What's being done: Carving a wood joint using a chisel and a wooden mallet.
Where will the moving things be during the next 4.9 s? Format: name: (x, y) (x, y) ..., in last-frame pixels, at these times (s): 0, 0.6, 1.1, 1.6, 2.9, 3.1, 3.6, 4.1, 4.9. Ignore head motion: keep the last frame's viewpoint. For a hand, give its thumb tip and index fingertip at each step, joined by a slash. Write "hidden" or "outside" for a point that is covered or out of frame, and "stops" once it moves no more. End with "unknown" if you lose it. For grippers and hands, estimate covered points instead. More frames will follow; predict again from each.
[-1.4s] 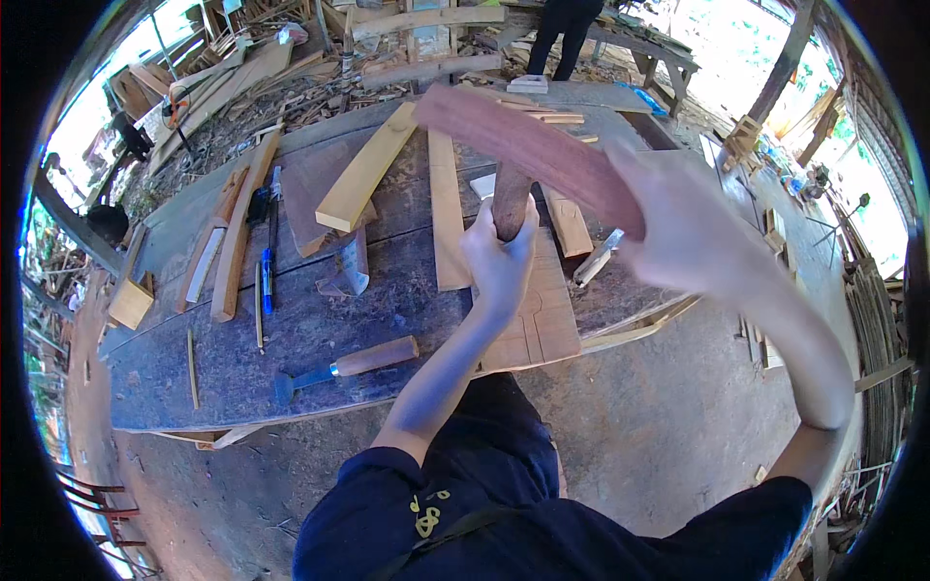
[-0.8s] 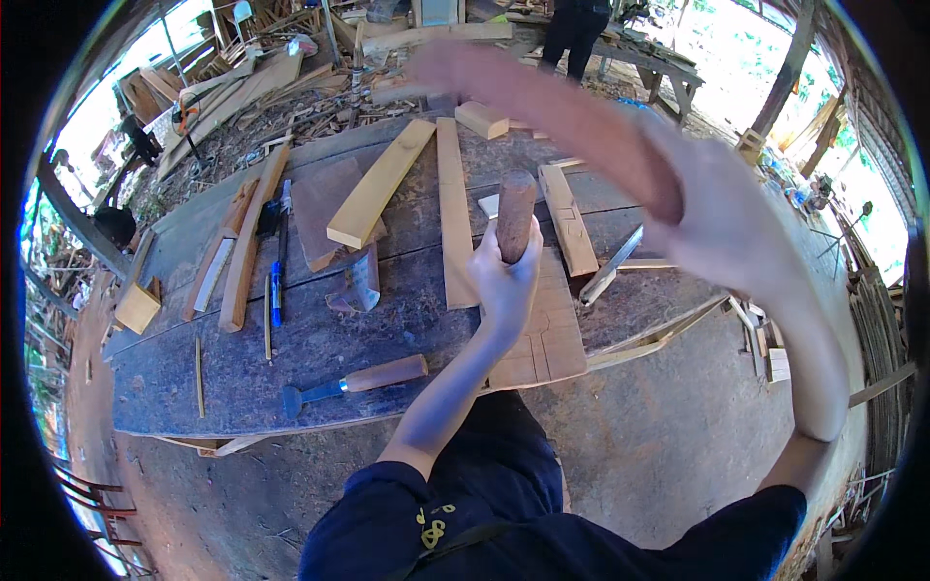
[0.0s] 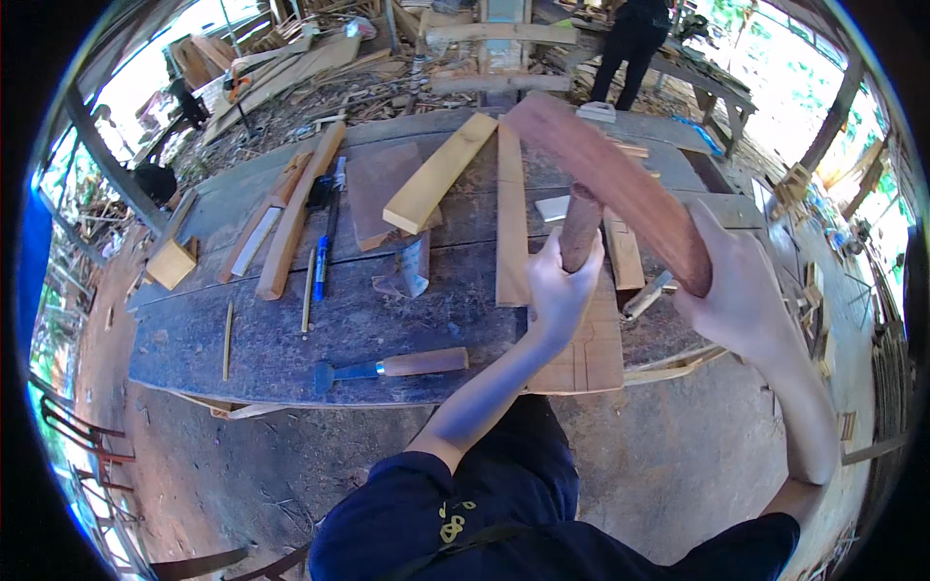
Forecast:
narrow chisel with round wooden handle: (575, 250) (503, 269) (467, 261) (523, 251) (554, 250) (558, 250) (568, 258) (581, 258) (578, 254)
reddish wooden bar mallet: (628, 189) (614, 274) (611, 277) (614, 285) (617, 295) (614, 284) (614, 189) (650, 174) (639, 182)
left hand: (598, 237)/(588, 236) (525, 249)/(521, 260) (488, 234)/(488, 250) (554, 230)/(549, 262) (580, 217)/(576, 246) (580, 226)/(576, 243) (587, 243)/(574, 244) stops
right hand: (689, 286)/(692, 220) (613, 298)/(592, 281) (622, 287)/(590, 277) (624, 285)/(589, 276) (623, 285)/(591, 276) (608, 285)/(600, 277) (704, 250)/(688, 163) (722, 275)/(702, 177) (713, 288)/(705, 192)

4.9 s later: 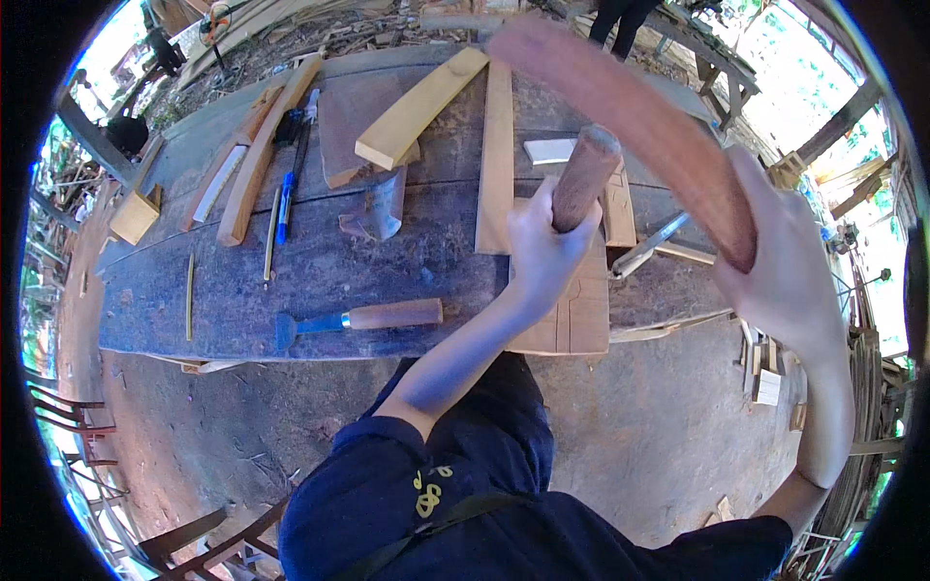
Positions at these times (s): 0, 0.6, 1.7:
narrow chisel with round wooden handle: (574, 203) (572, 218) (625, 204)
reddish wooden bar mallet: (657, 134) (819, 123) (472, 374)
left hand: (589, 201)/(576, 197) (596, 223)/(574, 215) (634, 213)/(610, 202)
right hand: (729, 266)/(730, 158) (784, 228)/(805, 119) (543, 415)/(508, 337)

